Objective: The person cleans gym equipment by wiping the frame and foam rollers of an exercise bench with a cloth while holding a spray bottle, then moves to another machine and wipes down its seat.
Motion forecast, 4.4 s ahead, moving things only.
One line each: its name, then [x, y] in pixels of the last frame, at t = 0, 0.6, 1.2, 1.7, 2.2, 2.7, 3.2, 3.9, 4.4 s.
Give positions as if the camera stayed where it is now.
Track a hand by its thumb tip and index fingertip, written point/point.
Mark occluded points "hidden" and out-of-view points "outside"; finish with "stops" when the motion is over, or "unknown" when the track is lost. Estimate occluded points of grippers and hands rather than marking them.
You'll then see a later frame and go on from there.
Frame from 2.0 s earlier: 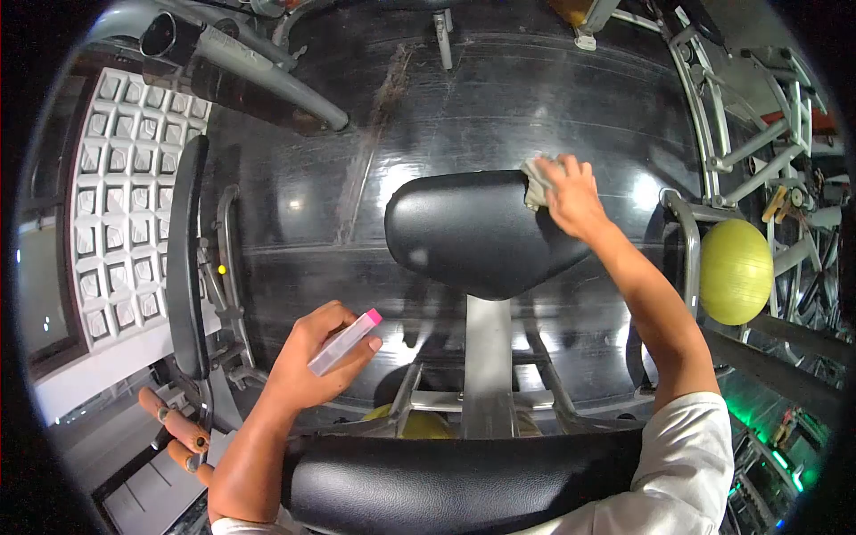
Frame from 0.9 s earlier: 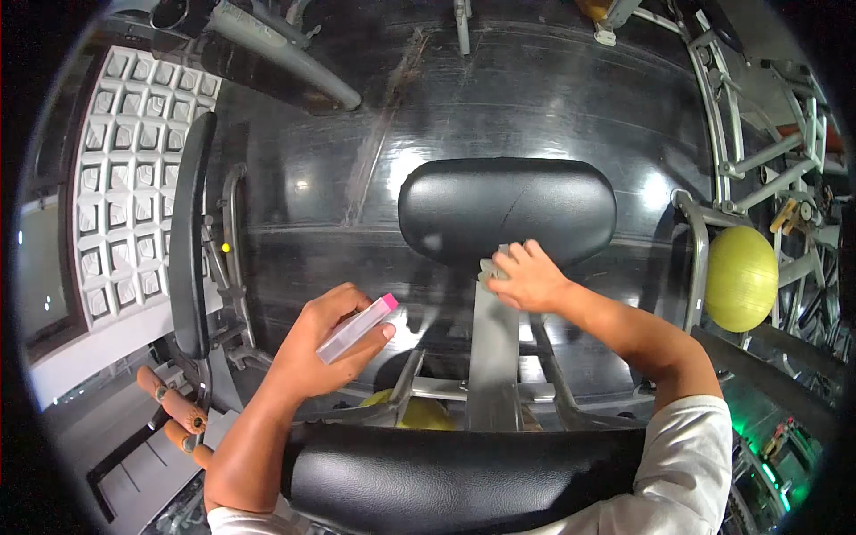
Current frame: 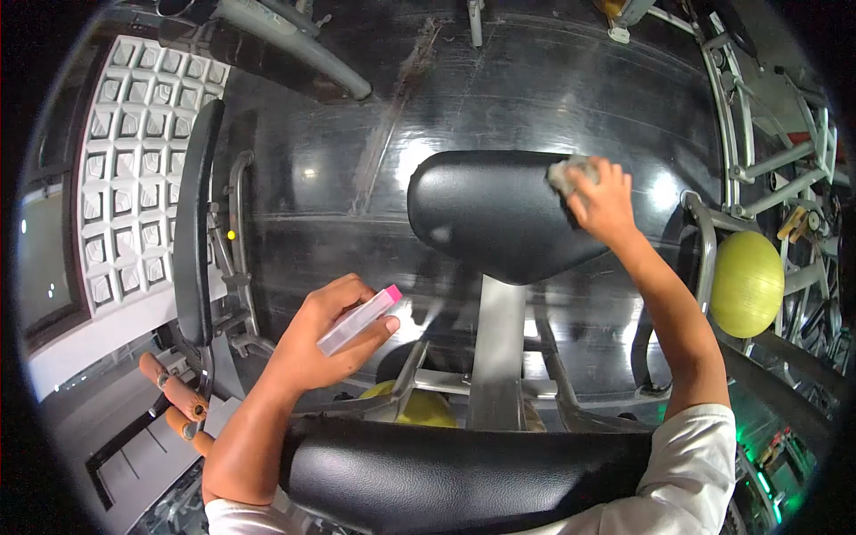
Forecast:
gray-green cleaning cloth: [570, 175] [571, 173] [583, 166] [603, 162] [550, 222] [519, 246] [517, 244] [552, 233] [590, 196]
right hand: [570, 198]/[565, 172] [575, 190]/[574, 165] [577, 189]/[580, 163] [596, 190]/[595, 169] [564, 237]/[552, 218] [536, 269]/[518, 253] [528, 272]/[518, 252] [557, 258]/[556, 234] [591, 219]/[594, 188]

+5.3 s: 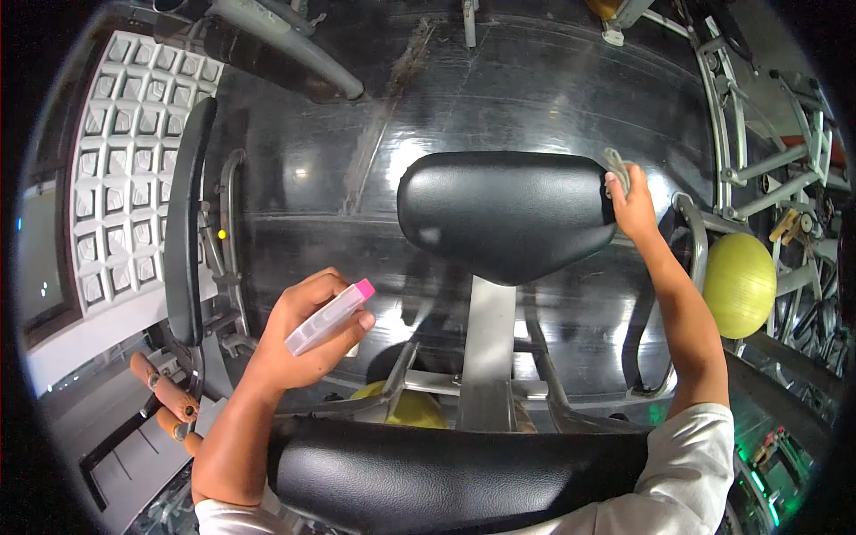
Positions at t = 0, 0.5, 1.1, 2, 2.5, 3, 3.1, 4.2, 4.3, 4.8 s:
clear spray bottle with pink cap: [330, 317] [332, 318] [334, 336] [324, 322] [325, 319] [323, 320] [324, 318] [334, 320] [339, 322] [348, 327]
gray-green cleaning cloth: [618, 173] [628, 193] [440, 158] [571, 140] [455, 168] [423, 225] [444, 171] [429, 235] [473, 140] [430, 236]
right hand: [607, 177]/[619, 167] [626, 191]/[632, 179] [440, 176]/[450, 160] [565, 148]/[580, 134] [458, 192]/[459, 171] [442, 247]/[429, 225] [449, 198]/[443, 171] [452, 239]/[447, 236] [479, 174]/[480, 159] [441, 257]/[437, 240]

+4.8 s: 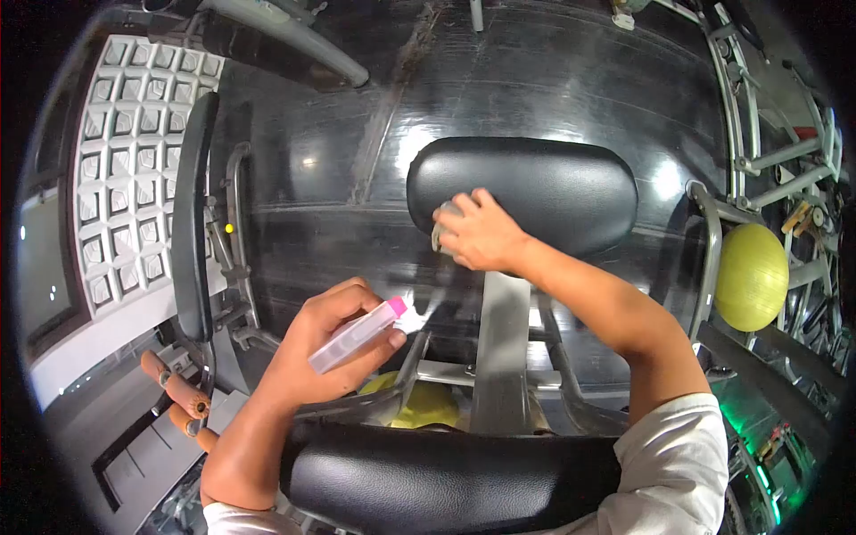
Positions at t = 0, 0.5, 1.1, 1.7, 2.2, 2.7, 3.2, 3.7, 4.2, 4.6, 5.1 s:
clear spray bottle with pink cap: [357, 334] [352, 333] [347, 330] [348, 331] [346, 321] [353, 331] [351, 332] [348, 330] [345, 329] [351, 330] [342, 324]
gray-green cleaning cloth: [443, 229] [445, 223] [457, 189] [490, 151] [519, 154] [511, 146] [500, 161] [505, 152] [489, 164] [449, 239] [490, 230]
right hand: [454, 251]/[450, 232] [461, 235]/[453, 221] [468, 206]/[457, 190] [486, 170]/[484, 153] [515, 174]/[516, 153] [504, 163]/[510, 150] [496, 180]/[500, 164] [498, 173]/[499, 153] [490, 188]/[482, 168] [464, 255]/[452, 241] [473, 276]/[482, 273]

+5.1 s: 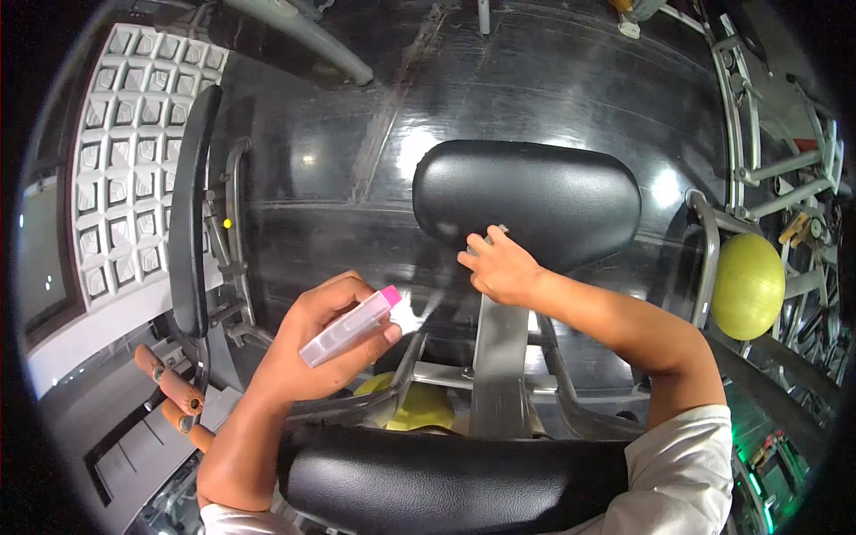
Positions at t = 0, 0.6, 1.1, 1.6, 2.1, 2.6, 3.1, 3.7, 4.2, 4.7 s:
gray-green cleaning cloth: [495, 234] [490, 253] [389, 187] [455, 243] [643, 237] [629, 251] [556, 292] [619, 259] [651, 207] [635, 154]
left hand: [395, 333]/[379, 325] [380, 328]/[366, 317] [387, 322]/[367, 312] [389, 323]/[372, 306] [398, 331]/[384, 320] [394, 330]/[377, 318] [402, 332]/[385, 321] [386, 325]/[371, 314] [387, 318]/[372, 310] [393, 317]/[380, 309]
right hand: [477, 280]/[486, 277] [485, 296]/[483, 287] [386, 225]/[392, 219] [460, 285]/[466, 281] [652, 248]/[646, 240] [643, 218]/[635, 223] [585, 266]/[571, 273] [634, 237]/[628, 238] [643, 197]/[643, 200] [627, 150]/[633, 150]

